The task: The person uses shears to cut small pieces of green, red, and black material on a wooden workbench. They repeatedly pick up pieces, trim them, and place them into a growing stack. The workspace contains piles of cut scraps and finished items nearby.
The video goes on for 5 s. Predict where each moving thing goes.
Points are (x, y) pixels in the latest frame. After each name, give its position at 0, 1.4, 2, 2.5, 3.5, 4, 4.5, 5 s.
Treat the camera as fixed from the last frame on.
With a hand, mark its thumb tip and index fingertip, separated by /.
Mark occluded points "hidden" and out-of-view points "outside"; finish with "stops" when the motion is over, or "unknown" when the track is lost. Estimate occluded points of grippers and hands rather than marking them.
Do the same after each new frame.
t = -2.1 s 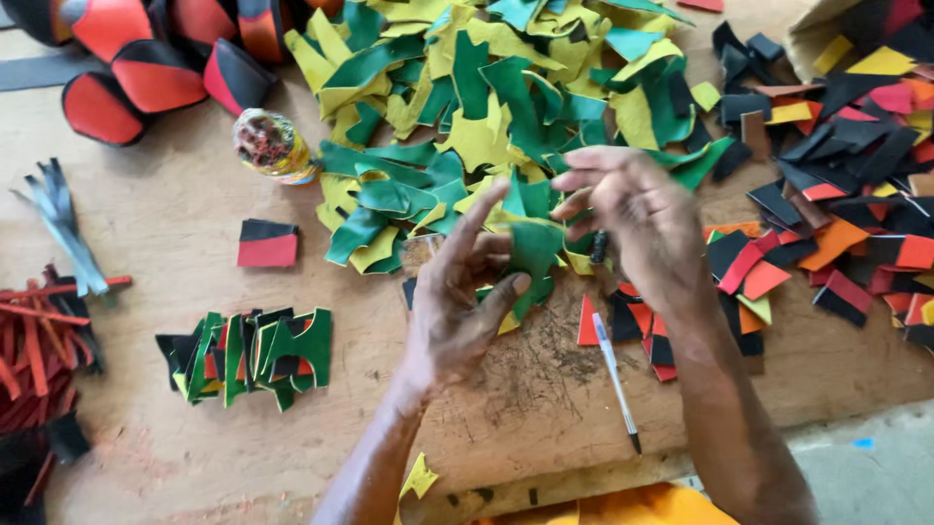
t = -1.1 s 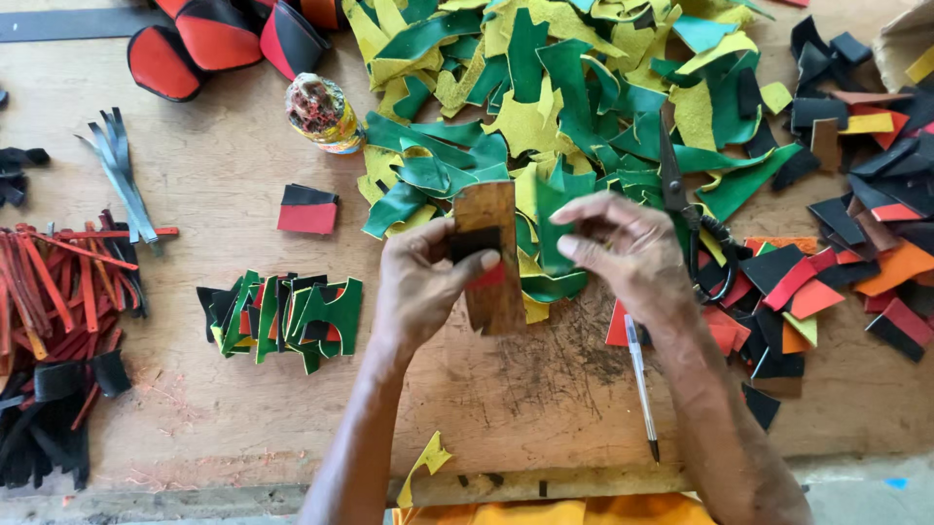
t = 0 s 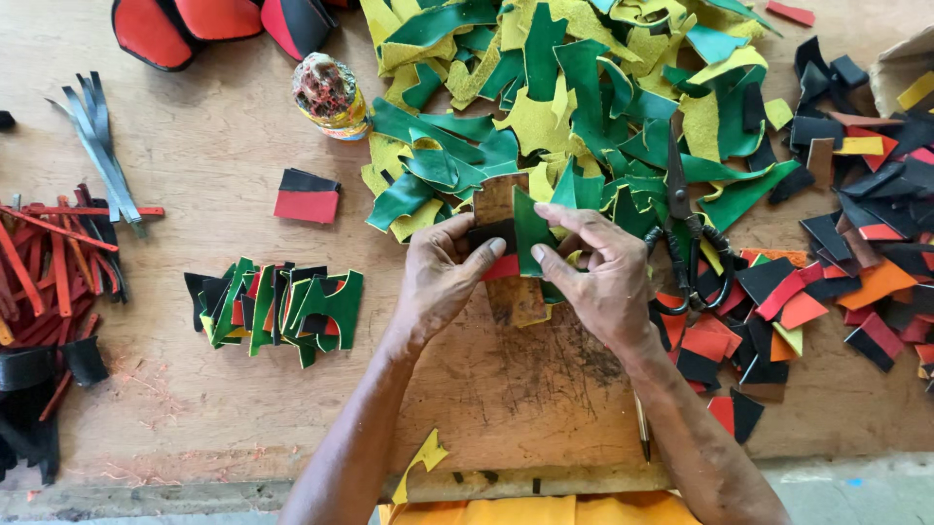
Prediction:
brown rectangular template plate: (509, 255) (456, 247) (476, 256) (482, 262) (483, 263) (478, 246) (486, 236) (486, 236)
green leather scrap with yellow back: (531, 233) (496, 223) (509, 235) (509, 234) (520, 234) (524, 269) (518, 289) (480, 275)
black and red leather patch: (495, 249) (444, 248) (468, 254) (470, 258) (478, 259) (466, 237) (495, 288) hidden
left hand: (506, 243)/(508, 216) (480, 233)/(473, 204) (495, 245)/(488, 217) (497, 247)/(490, 218) (503, 256)/(495, 222) (469, 240)/(442, 199) (512, 267)/(512, 257) (461, 294)/(459, 286)
right hand: (537, 251)/(543, 207) (602, 220)/(540, 212) (530, 266)/(526, 240) (526, 266)/(528, 241) (534, 258)/(539, 242) (549, 257)/(554, 229) (538, 267)/(543, 240) (527, 268)/(530, 241)

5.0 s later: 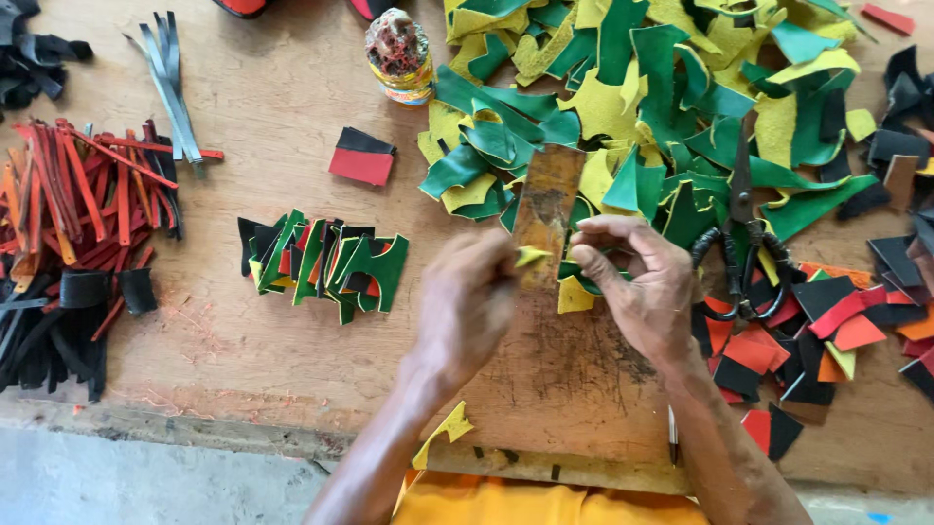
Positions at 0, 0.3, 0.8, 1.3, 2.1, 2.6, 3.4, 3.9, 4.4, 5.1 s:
brown rectangular template plate: (544, 214) (544, 214) (544, 214) (581, 210) (754, 243) (779, 207) (643, 192) (630, 211) (631, 219) (624, 220)
green leather scrap with yellow back: (528, 258) (415, 257) (409, 267) (403, 277) stops
black and orange leather patch: hidden hidden hidden hidden (734, 317) (749, 320) (621, 214) (615, 210) (615, 214) (610, 215)
left hand: (508, 274)/(508, 265) (414, 262)/(406, 259) (449, 244)/(439, 209) (575, 269)/(559, 219) (680, 317)/(694, 255) (713, 275)/(726, 205) (594, 249)/(595, 191) (584, 245)/(599, 198) (549, 191)/(600, 203) (586, 233)/(597, 205)
right hand: (578, 256)/(586, 229) (615, 234)/(624, 215) (645, 221)/(655, 204) (661, 211)/(663, 195) (763, 310)/(767, 296) (725, 344)/(747, 297) (636, 214)/(646, 197) (635, 217)/(648, 196) (631, 220)/(649, 206) (706, 198)/(677, 190)

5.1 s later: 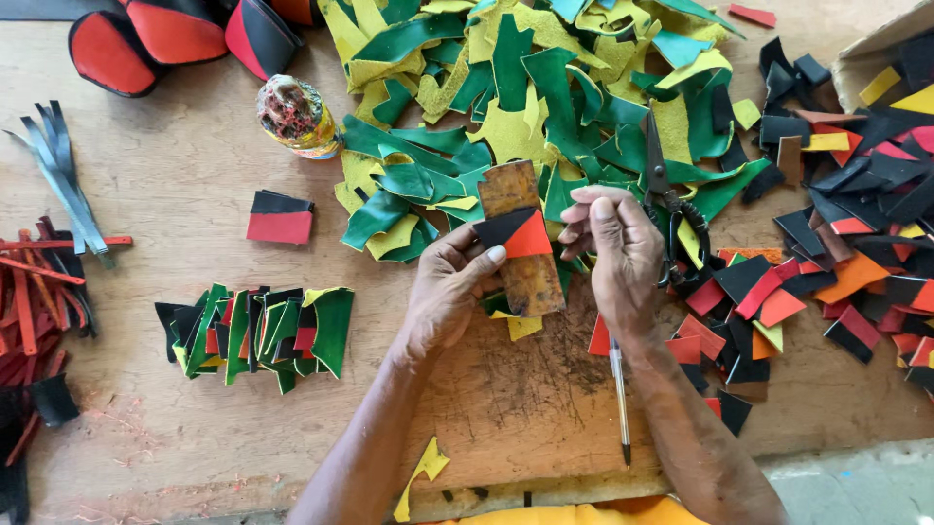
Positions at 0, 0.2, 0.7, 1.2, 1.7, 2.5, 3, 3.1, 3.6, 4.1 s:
brown rectangular template plate: (521, 239) (522, 239) (522, 239) (524, 250) (526, 258) (520, 239) (513, 233) (515, 233) (531, 255) (526, 241)
black and orange leather patch: (514, 233) (515, 234) (514, 232) (523, 234) (526, 248) (525, 238) (509, 232) (507, 228) (528, 236) (554, 224)
left hand: (501, 251)/(508, 221) (500, 250)/(504, 219) (516, 263)/(511, 221) (516, 263)/(512, 228) (502, 244)/(510, 236) (513, 256)/(501, 226) (495, 240)/(497, 209) (494, 240)/(498, 209) (521, 258)/(524, 232) (518, 267)/(514, 220)
right hand: (598, 204)/(573, 198) (590, 206)/(566, 202) (541, 235)/(556, 214) (531, 244)/(544, 215) (538, 242)/(537, 222) (541, 238)/(561, 202) (535, 244)/(547, 208) (535, 244)/(542, 206) (530, 267)/(498, 226) (571, 234)/(578, 225)

